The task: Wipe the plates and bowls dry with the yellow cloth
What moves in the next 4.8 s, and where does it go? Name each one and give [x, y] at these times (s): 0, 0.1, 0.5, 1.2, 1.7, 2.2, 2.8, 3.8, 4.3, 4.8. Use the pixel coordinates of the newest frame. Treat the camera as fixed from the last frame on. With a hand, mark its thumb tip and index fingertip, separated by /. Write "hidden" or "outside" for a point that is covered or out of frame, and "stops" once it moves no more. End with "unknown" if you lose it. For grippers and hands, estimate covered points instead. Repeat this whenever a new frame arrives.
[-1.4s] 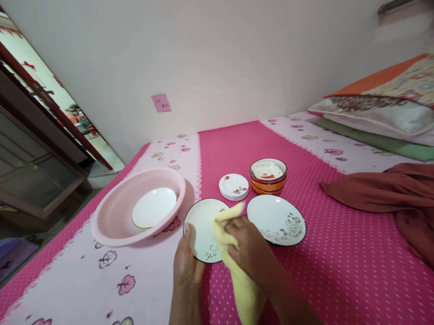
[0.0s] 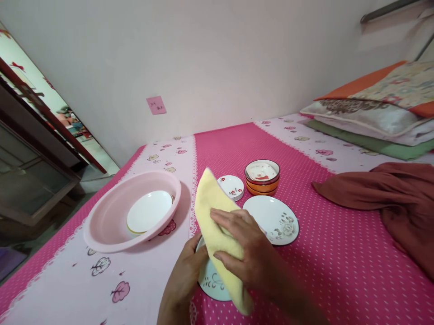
yellow cloth: [220, 235] [220, 247] [225, 257] [210, 242] [215, 248] [213, 247] [225, 248] [215, 250] [226, 243] [274, 252]
white floral plate with dark rim: [218, 269] [219, 274] [215, 277] [191, 230] [194, 240] [191, 239] [204, 247] [193, 228] [201, 246] [201, 245]
left hand: [220, 245]/[220, 228] [222, 250]/[223, 235] [210, 246]/[210, 231] [173, 229]/[167, 221] [175, 231]/[175, 219] [171, 223]/[172, 216] [187, 225]/[189, 219] [174, 225]/[174, 216] [188, 249]/[191, 247] [185, 250]/[192, 248]
right hand: [219, 250]/[209, 215] [219, 252]/[207, 218] [225, 246]/[214, 216] [214, 225]/[211, 221] [214, 234]/[211, 228] [213, 232]/[210, 230] [221, 234]/[218, 229] [214, 238]/[211, 241] [233, 241]/[232, 231] unknown

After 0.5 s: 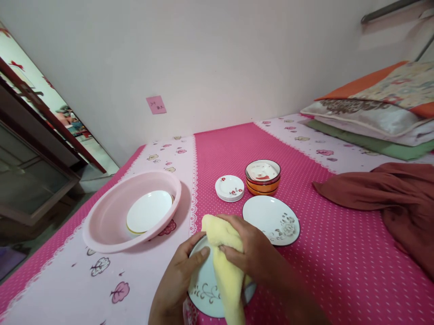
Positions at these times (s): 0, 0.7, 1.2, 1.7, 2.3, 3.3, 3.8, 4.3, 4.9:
yellow cloth: [226, 257] [210, 242] [215, 249] [213, 247] [225, 248] [215, 250] [227, 243] [274, 252] [335, 264]
white floral plate with dark rim: [216, 278] [191, 230] [194, 240] [191, 239] [204, 248] [194, 228] [201, 246] stops
left hand: [211, 246]/[210, 231] [173, 229]/[167, 220] [175, 231]/[175, 219] [171, 223]/[172, 216] [188, 225]/[189, 219] [174, 225]/[174, 216] [188, 249]/[191, 247] [185, 250]/[192, 248] [191, 255]/[193, 260]
right hand: [225, 246]/[214, 216] [215, 225]/[211, 221] [214, 234]/[211, 228] [213, 232]/[210, 230] [222, 234]/[219, 229] [215, 238]/[211, 241] [233, 241]/[232, 231] unknown

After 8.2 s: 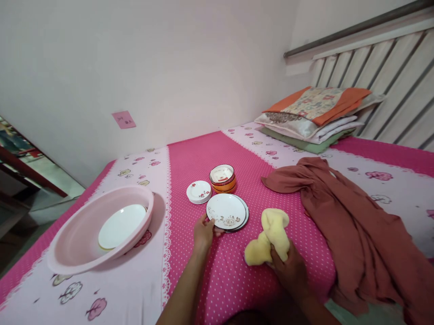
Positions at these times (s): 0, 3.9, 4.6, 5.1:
plain white plate: [122, 226] [119, 223] [119, 209] [182, 233]
stack of plates with yellow-rimmed top: hidden [122, 239] [128, 225] [187, 246]
left hand: [216, 217]/[213, 211] [112, 224]/[111, 225] [111, 218]/[116, 208] [173, 235]/[174, 228]

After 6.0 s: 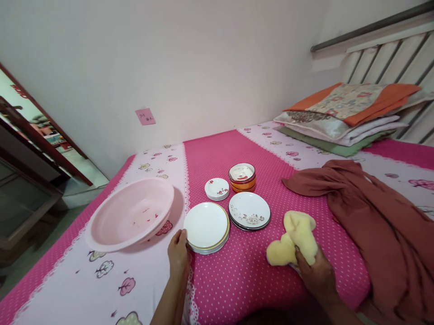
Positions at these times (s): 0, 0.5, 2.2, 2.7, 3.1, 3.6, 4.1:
yellow cloth: [294, 239] hidden [286, 233] [282, 232] [283, 232] stops
white floral plate with dark rim: [249, 209] [249, 209] hidden hidden hidden [259, 209] [259, 209]
left hand: [188, 229]/[185, 227] [179, 241]/[180, 235] unknown

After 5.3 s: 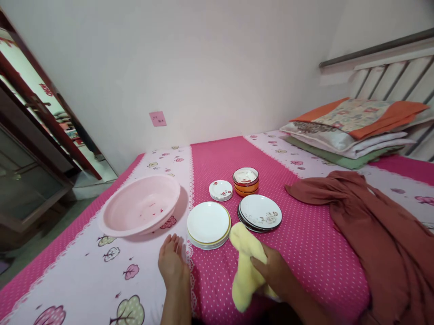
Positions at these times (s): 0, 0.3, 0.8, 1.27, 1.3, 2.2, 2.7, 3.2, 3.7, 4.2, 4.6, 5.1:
yellow cloth: [248, 264] [242, 255] [247, 263] [247, 263] [247, 263] [247, 263] [247, 263] [247, 263] [240, 257] [244, 252] [245, 253] [216, 221]
plain white plate: [208, 222] [208, 222] [208, 223] [209, 225] [209, 225] [208, 225] [203, 220] [201, 220] [182, 220] [186, 222] [192, 222] [201, 226]
left hand: [174, 240]/[170, 237] [178, 234]/[176, 231] [180, 224]/[190, 222] [187, 229]/[192, 227] [186, 230]/[191, 227] [187, 230]/[188, 226] [186, 223]/[186, 219] [186, 227]/[187, 219] [170, 228]/[169, 218] [172, 227]/[172, 218] [174, 226]/[178, 217] [181, 225]/[192, 216]
right hand: [251, 256]/[247, 250] [243, 244]/[249, 223] [220, 218]/[229, 212] [224, 222]/[229, 213] [225, 222]/[228, 213] [228, 222]/[227, 216] [223, 217]/[223, 210] [221, 215]/[221, 206] [242, 265]/[236, 240] [251, 253]/[243, 235] [254, 255]/[246, 236] [225, 219]/[223, 199]

